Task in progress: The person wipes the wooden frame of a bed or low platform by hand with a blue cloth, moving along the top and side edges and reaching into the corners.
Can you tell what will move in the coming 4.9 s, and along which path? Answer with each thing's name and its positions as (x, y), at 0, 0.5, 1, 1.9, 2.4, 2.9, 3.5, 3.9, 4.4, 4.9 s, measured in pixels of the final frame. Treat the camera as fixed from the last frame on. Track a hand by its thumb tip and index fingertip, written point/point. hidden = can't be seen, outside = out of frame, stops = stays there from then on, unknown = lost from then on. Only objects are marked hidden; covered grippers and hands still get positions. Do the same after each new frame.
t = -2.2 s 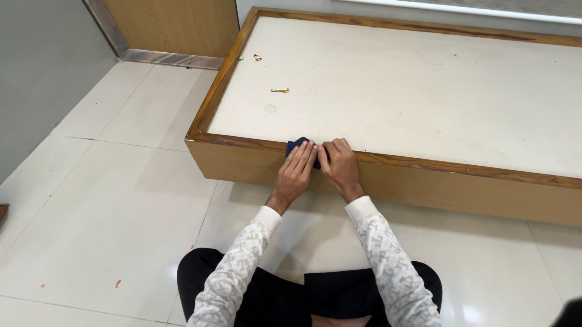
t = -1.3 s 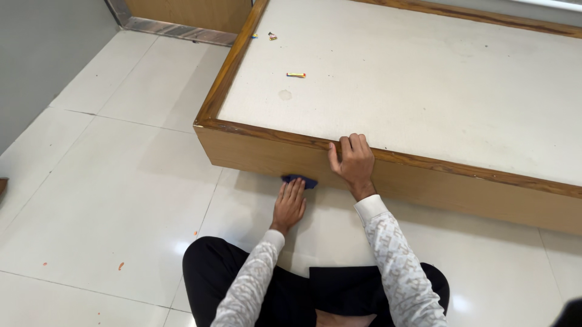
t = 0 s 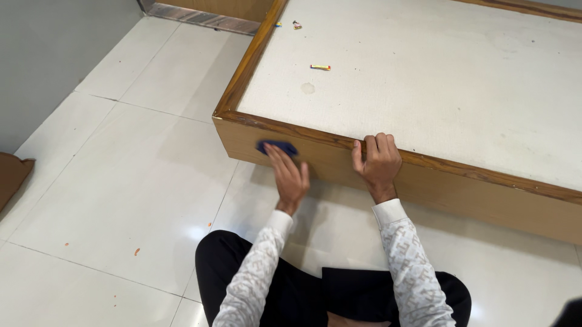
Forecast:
dark blue cloth: (276, 148) (297, 160) (295, 158) (321, 170) (312, 160) (341, 163) (366, 166) (440, 174) (479, 169) (541, 178)
left hand: (304, 161)/(278, 145) (299, 185)/(299, 161) (262, 170)/(268, 157) (278, 180)/(275, 153) (277, 180)/(273, 153) (279, 179)/(273, 153) (290, 175)/(284, 153) (306, 167)/(298, 146) (307, 171)/(300, 149) (307, 174)/(306, 154)
right hand: (359, 140)/(367, 144) (328, 171)/(322, 161) (303, 175)/(291, 160) (324, 188)/(315, 172) (313, 178)/(307, 160) (333, 180)/(336, 163) (344, 181)/(360, 164) (395, 176)/(437, 173) (431, 175)/(475, 170) (503, 182)/(537, 167)

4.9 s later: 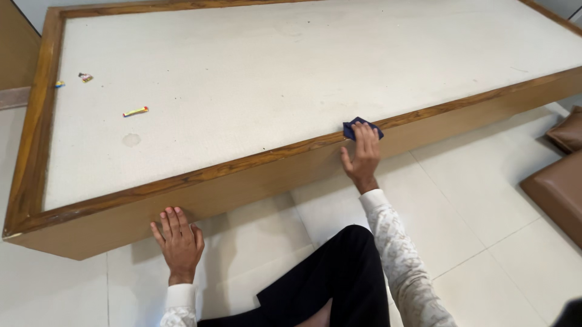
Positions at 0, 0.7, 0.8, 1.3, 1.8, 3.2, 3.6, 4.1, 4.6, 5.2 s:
dark blue cloth: (362, 130) (322, 147) (332, 147) (290, 183) (246, 206) (156, 227) (203, 195) (127, 207) (235, 169) (297, 146)
left hand: (191, 225)/(176, 207) (190, 227)/(174, 208) (190, 226)/(175, 207) (192, 228)/(167, 213) (196, 233)/(171, 216) (140, 258)/(118, 244) (125, 264)/(110, 256) (133, 261)/(118, 252) (139, 258)/(125, 250) (149, 252)/(138, 242)
right hand: (343, 144)/(355, 123) (301, 166)/(322, 146) (312, 166)/(333, 147) (280, 203)/(285, 185) (252, 223)/(243, 211) (189, 235)/(157, 230) (218, 211)/(199, 201) (156, 223)/(127, 212) (240, 194)/(228, 173) (302, 153)/(291, 144)

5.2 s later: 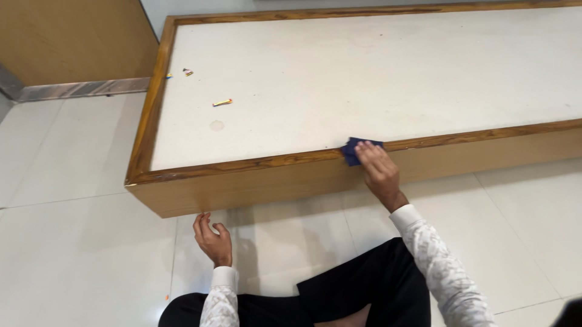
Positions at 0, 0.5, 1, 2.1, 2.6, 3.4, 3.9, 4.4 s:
dark blue cloth: (361, 151) (331, 160) (357, 154) (375, 156) (390, 153) (262, 167) (255, 169) (158, 179)
left hand: (216, 225)/(210, 215) (230, 230)/(228, 216) (280, 215)/(283, 197) (383, 170)/(380, 149) (396, 165)/(395, 144) (269, 174)/(262, 158) (256, 175)/(252, 162) (149, 183)/(158, 170)
right hand: (364, 159)/(355, 148) (337, 165)/(328, 156) (358, 161)/(353, 148) (423, 135)/(420, 138) (429, 137)/(425, 139) (423, 137)/(418, 143) (425, 141)/(419, 144) (427, 143)/(421, 147)

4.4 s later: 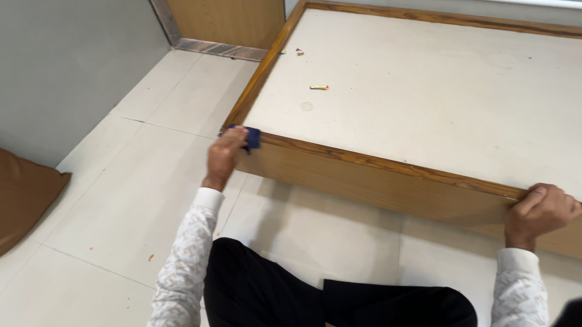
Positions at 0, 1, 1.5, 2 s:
dark blue cloth: (244, 137) (265, 145) (228, 137) (268, 148)
left hand: (236, 139)/(246, 130) (259, 150)/(267, 137) (221, 139)/(230, 129) (266, 153)/(264, 140)
right hand: (538, 197)/(527, 199) (447, 155)/(452, 176) (447, 161)/(454, 178) (452, 164)/(456, 177)

